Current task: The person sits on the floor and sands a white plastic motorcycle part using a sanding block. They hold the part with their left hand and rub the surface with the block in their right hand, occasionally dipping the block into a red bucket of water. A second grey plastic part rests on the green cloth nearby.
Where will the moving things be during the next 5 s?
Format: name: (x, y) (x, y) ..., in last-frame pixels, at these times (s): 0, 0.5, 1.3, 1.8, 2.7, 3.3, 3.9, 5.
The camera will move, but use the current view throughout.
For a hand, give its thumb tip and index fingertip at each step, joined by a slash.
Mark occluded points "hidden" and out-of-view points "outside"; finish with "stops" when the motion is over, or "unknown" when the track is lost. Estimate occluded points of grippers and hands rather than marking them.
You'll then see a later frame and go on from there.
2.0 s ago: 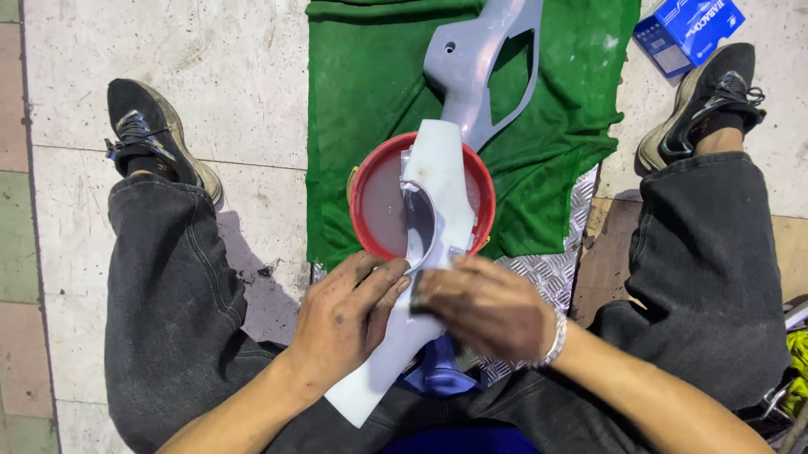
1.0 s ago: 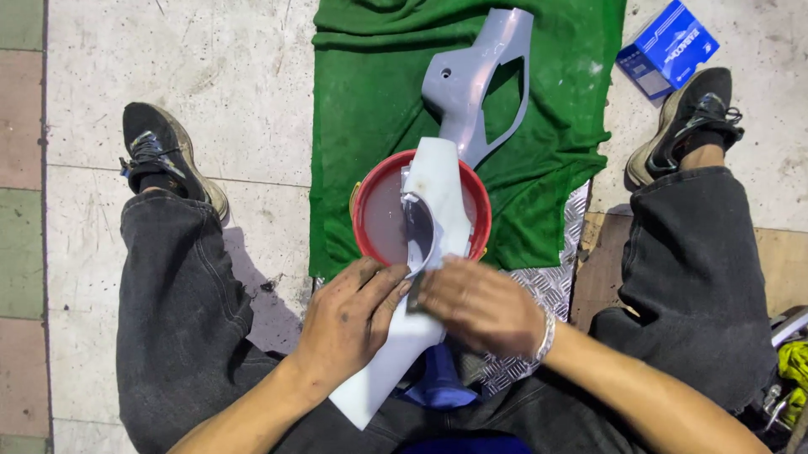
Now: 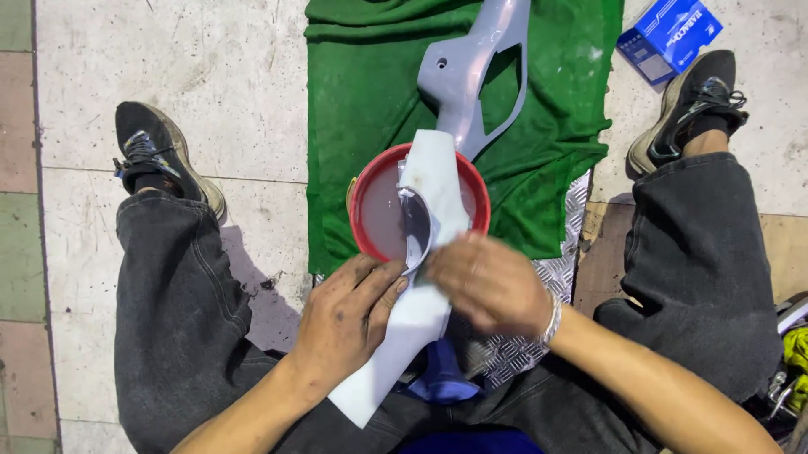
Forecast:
small grey sanding block: (432, 266) (416, 294) (437, 249) (413, 301) (447, 239) (443, 242) (438, 248) (446, 228)
right hand: (449, 289)/(430, 275) (438, 326)/(417, 300) (451, 272)/(435, 255) (434, 331)/(414, 307) (455, 269)/(435, 255) (452, 277)/(437, 263) (461, 282)/(433, 275) (452, 264)/(433, 245)

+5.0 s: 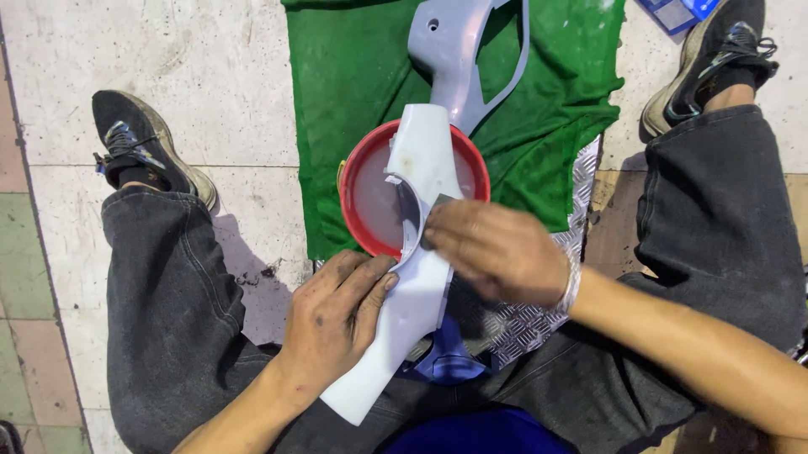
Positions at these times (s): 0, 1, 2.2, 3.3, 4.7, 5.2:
small grey sanding block: (439, 218) (434, 225) (437, 223) (430, 242) (416, 282) (431, 238)
right hand: (447, 257)/(426, 237) (444, 269)/(430, 253) (441, 257)/(434, 243) (441, 286)/(426, 268) (420, 312)/(410, 293) (438, 268)/(427, 250)

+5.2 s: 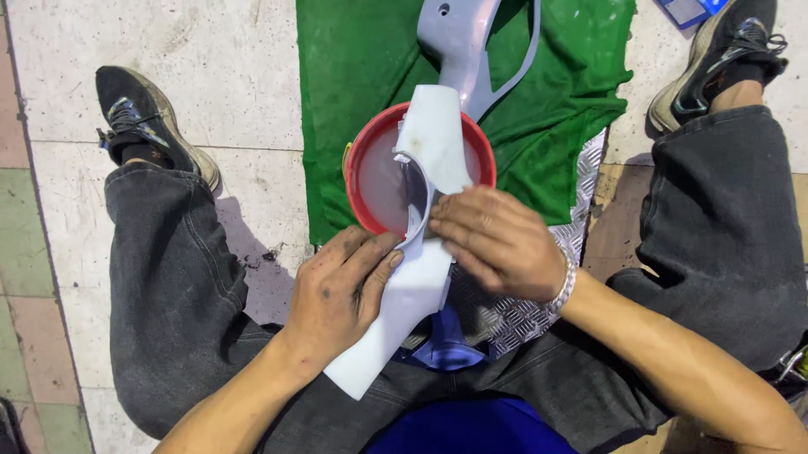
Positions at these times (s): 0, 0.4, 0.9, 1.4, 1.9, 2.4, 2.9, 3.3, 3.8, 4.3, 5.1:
small grey sanding block: (438, 217) (418, 267) (434, 228) (426, 266) (435, 254) (444, 226) (441, 242) (453, 218) (447, 212) (447, 212) (451, 190)
right hand: (444, 247)/(433, 229) (430, 297)/(416, 283) (445, 260)/(429, 240) (438, 291)/(423, 273) (441, 274)/(428, 260) (456, 243)/(443, 232) (454, 260)/(441, 248) (455, 227)/(445, 212) (472, 272)/(434, 241) (474, 279)/(430, 248) (460, 220)/(433, 217)

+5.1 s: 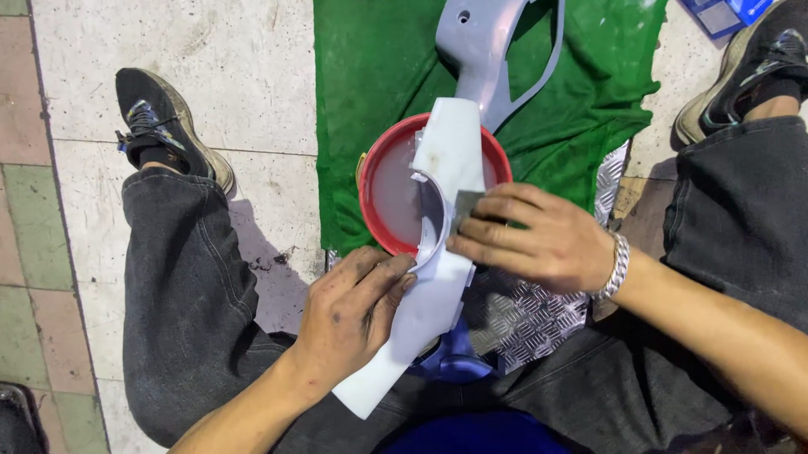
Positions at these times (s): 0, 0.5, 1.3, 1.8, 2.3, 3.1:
small grey sanding block: (470, 212) (466, 230) (457, 247) (459, 245) (461, 222) (464, 223)
right hand: (478, 243)/(450, 239) (469, 280)/(444, 265) (484, 298)/(450, 285) (470, 317)/(438, 286) (484, 272)/(457, 227) (500, 283)/(456, 245)

